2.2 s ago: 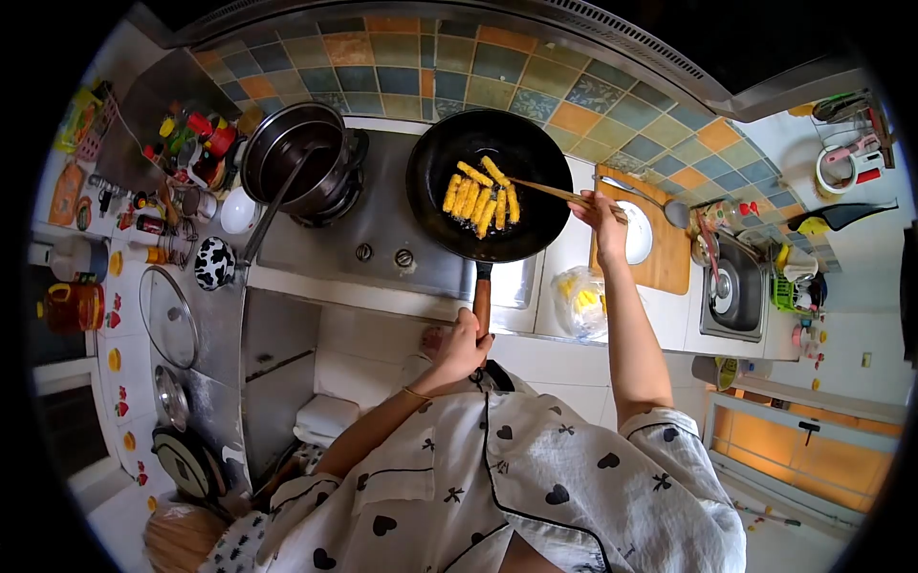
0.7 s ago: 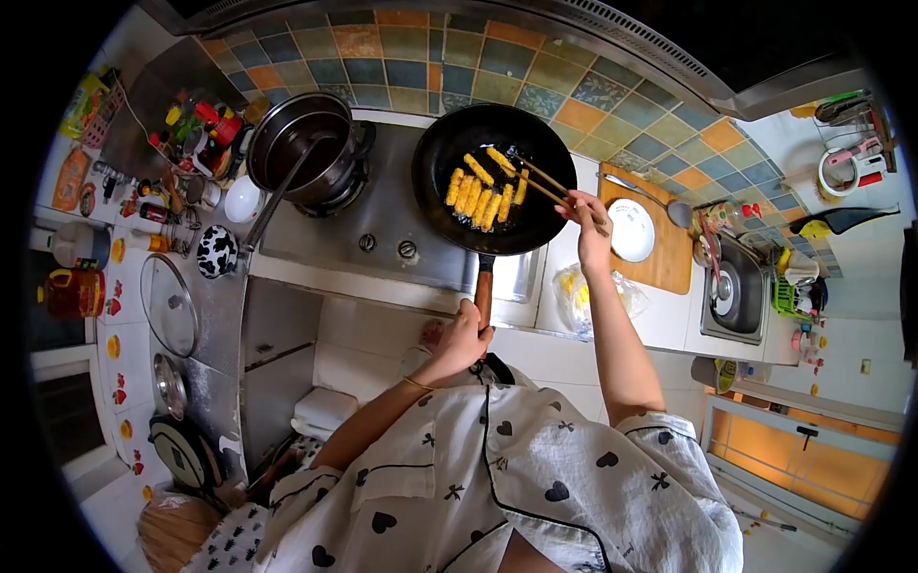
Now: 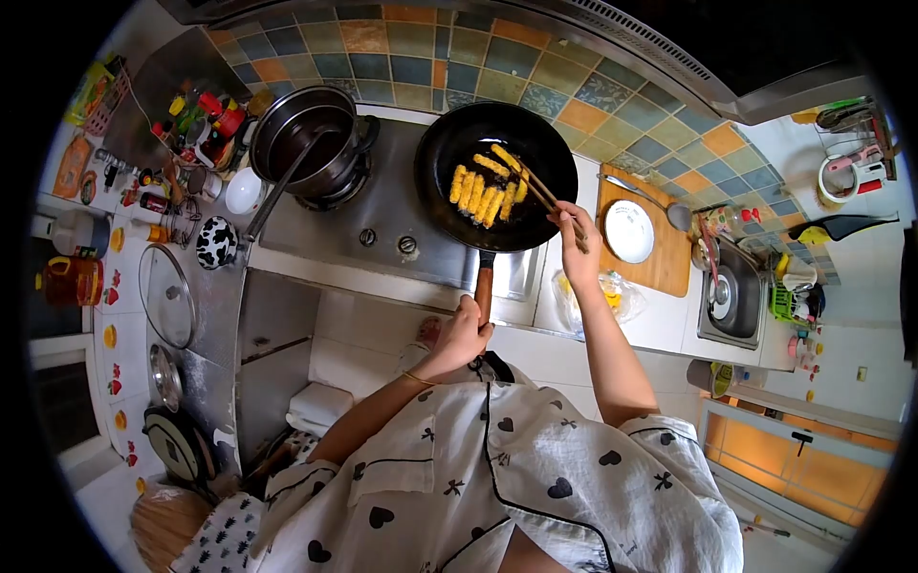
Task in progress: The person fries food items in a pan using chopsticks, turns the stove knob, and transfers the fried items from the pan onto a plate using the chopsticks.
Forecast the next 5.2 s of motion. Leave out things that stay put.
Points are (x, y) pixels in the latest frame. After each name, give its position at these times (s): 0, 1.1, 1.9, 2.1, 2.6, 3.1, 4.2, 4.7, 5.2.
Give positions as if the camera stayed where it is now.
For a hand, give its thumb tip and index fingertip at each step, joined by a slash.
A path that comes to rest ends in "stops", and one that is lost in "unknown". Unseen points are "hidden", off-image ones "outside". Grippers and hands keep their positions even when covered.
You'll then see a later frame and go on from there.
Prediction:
pair of wooden chopsticks: (549, 202) (553, 234) (519, 227) (497, 234) (550, 226) (546, 231) (554, 240) (553, 252) (544, 238)
left hand: (492, 326)/(473, 315) (489, 324)/(473, 314) (491, 324)/(473, 313) (491, 325)/(473, 312) (490, 325)/(472, 312) (490, 324)/(472, 311) (491, 307)/(466, 297) (492, 286)/(492, 296) (489, 288)/(492, 302)
right hand: (563, 213)/(559, 206) (577, 240)/(569, 239) (545, 238)/(536, 233) (516, 243)/(508, 235) (568, 236)/(562, 230) (564, 243)/(558, 237) (581, 249)/(568, 244) (589, 265)/(576, 260) (569, 261)/(561, 257)

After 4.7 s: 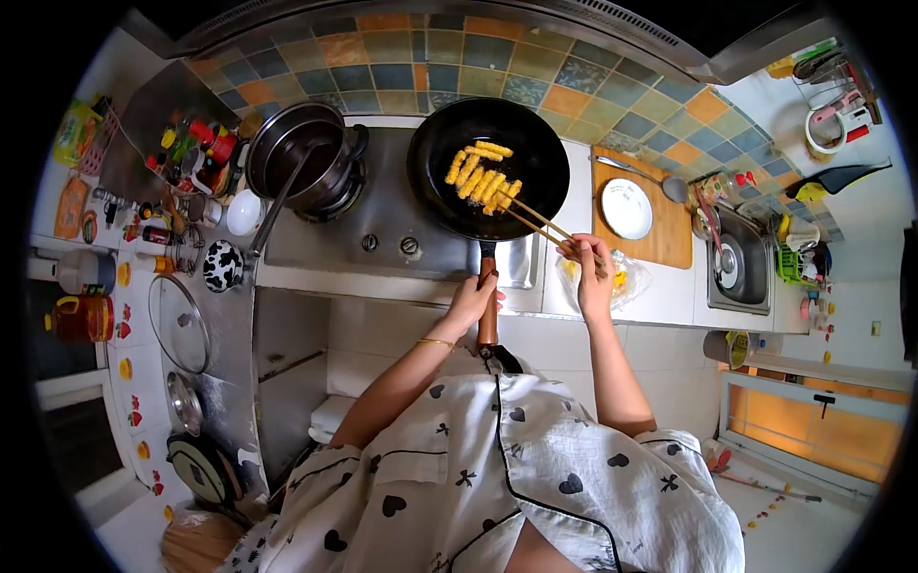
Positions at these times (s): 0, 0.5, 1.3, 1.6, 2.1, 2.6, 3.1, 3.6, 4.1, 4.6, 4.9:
pair of wooden chopsticks: (551, 233) (540, 221) (502, 218) (544, 210) (539, 192) (555, 220) (545, 223) (530, 225) (546, 231) (534, 231) (525, 231)
right hand: (587, 241)/(574, 239) (567, 240)/(559, 237) (523, 233)/(515, 224) (566, 229)/(557, 222) (556, 200)/(548, 193) (580, 228)/(573, 230) (566, 235)/(561, 235) (550, 243)/(546, 236) (572, 243)/(564, 239) (564, 244)/(556, 242) (549, 243)/(541, 241)

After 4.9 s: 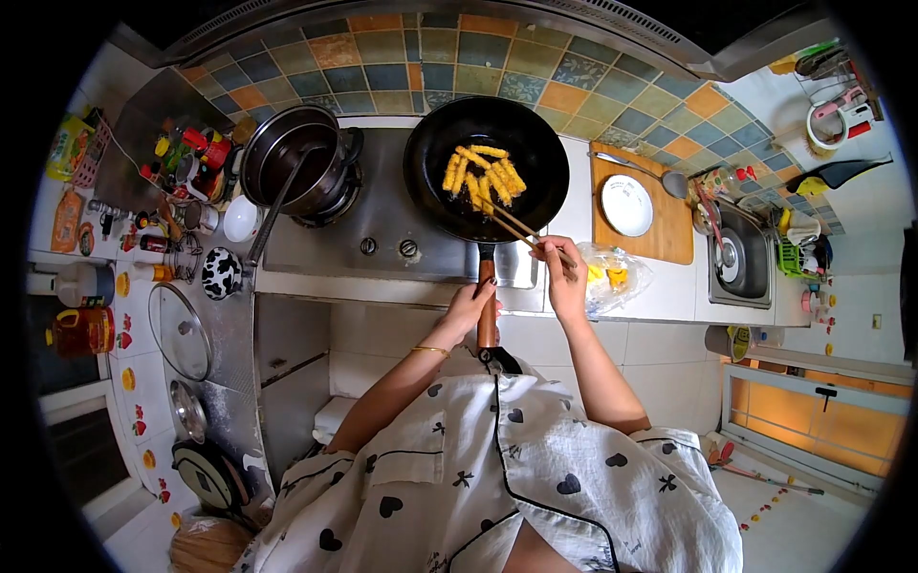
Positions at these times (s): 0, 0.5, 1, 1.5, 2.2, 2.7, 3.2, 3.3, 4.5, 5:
pair of wooden chopsticks: (525, 233) (516, 230) (543, 223) (548, 230) (493, 219) (549, 198) (528, 189) (521, 194) (545, 184) (555, 211)
right hand: (549, 245)/(541, 244) (532, 236)/(525, 236) (586, 242)/(573, 235) (583, 238)/(569, 235) (507, 224)/(501, 217) (565, 218)/(560, 208) (546, 206)/(541, 197) (534, 203)/(530, 196) (571, 194)/(562, 190) (586, 224)/(577, 221)

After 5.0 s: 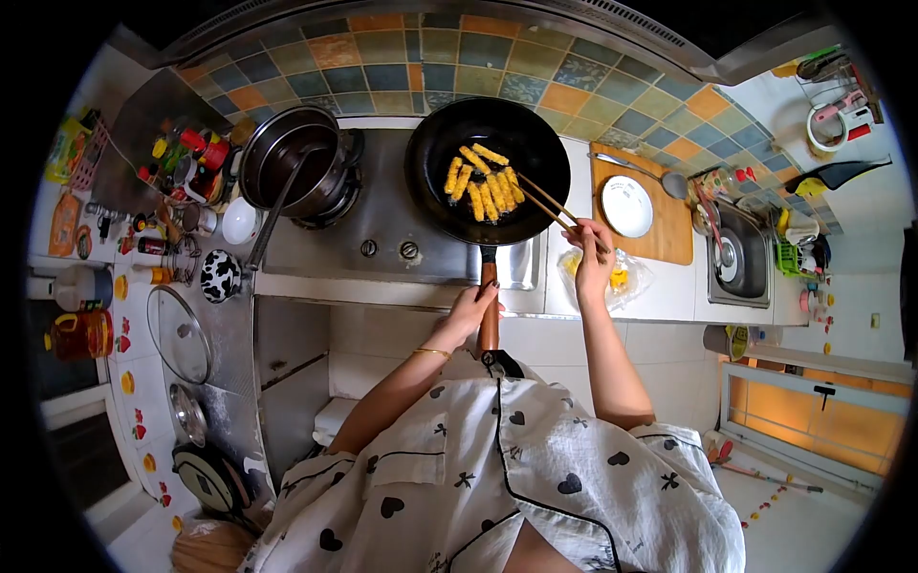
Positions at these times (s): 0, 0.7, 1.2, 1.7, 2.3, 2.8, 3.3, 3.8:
left hand: (496, 283)/(498, 297) (496, 283)/(498, 298) (495, 283)/(499, 299) (496, 283)/(499, 299) (495, 283)/(499, 299) (496, 274)/(474, 256) (536, 255)/(529, 219) (632, 232)/(632, 217)
right hand: (588, 226)/(580, 223) (589, 232)/(580, 227) (589, 233)/(579, 229) (589, 234)/(580, 230) (589, 233)/(579, 230) (591, 241)/(581, 233) (581, 277)/(582, 258) (601, 259)/(590, 245)

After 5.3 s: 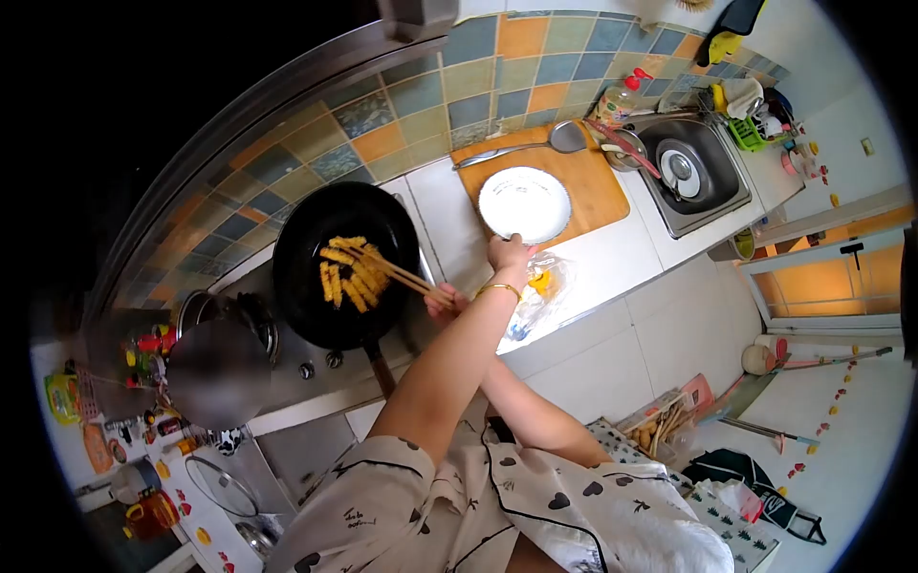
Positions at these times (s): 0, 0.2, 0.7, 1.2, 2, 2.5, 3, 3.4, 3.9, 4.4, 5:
pair of wooden chopsticks: (415, 282) (410, 284) (454, 323) (368, 309) (371, 275) (395, 266) (394, 272) (355, 289) (362, 286) (370, 285) (347, 289)
white plate: (524, 205) (519, 213) (350, 320) (312, 383) (298, 391) (306, 387) (306, 384) (295, 367) stops
golden fried stick: (347, 242) (347, 242) (347, 242) (347, 242) (337, 243) (374, 227) (387, 230) (361, 224) (367, 222) (378, 228) (353, 221)
left hand: (520, 235)/(516, 231) (505, 249)/(506, 245) (338, 363)/(342, 338) (309, 419)/(306, 394) (300, 429)/(294, 405) (306, 426)/(301, 401) (307, 422)/(302, 398) (297, 406)/(293, 384) stops
right hand: (453, 295)/(441, 285) (460, 302)/(445, 289) (450, 309)/(442, 304) (389, 309)/(388, 305) (395, 265)/(388, 265) (420, 260)/(414, 259) (411, 269)/(410, 267) (372, 305)/(371, 295) (378, 300)/(377, 290) (381, 296)/(382, 287) (363, 306)/(362, 297)

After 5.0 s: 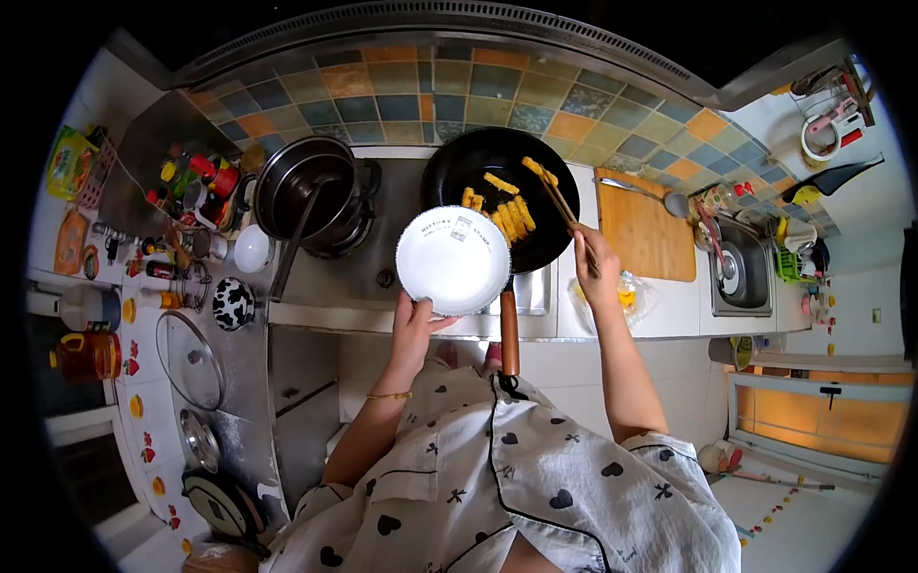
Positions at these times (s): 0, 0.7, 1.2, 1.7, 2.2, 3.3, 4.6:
pair of wooden chopsticks: (568, 215) (570, 226) (576, 223) (537, 259) (542, 256) (567, 213) (561, 216)
white plate: (453, 261) (454, 260) (453, 249) (453, 234) (449, 239) (436, 256) (441, 255)
golden fried stick: (539, 170) (549, 191) (532, 172) (461, 208) (454, 215) (442, 229) (448, 229)
golden fried stick: (501, 183) (501, 183) (501, 183) (501, 183) (501, 183) (540, 173) (534, 171)
left hand: (427, 298)/(427, 275) (430, 297)/(431, 277) (430, 284)/(430, 265) (430, 269)/(430, 253) (426, 274)/(426, 257) (414, 295)/(411, 276) (417, 293)/(416, 273)
right hand: (577, 235)/(576, 228) (575, 238)/(575, 232) (596, 237)/(588, 234) (581, 273)/(563, 267) (591, 272)/(575, 266) (572, 220)/(572, 215) (567, 228)/(568, 226)

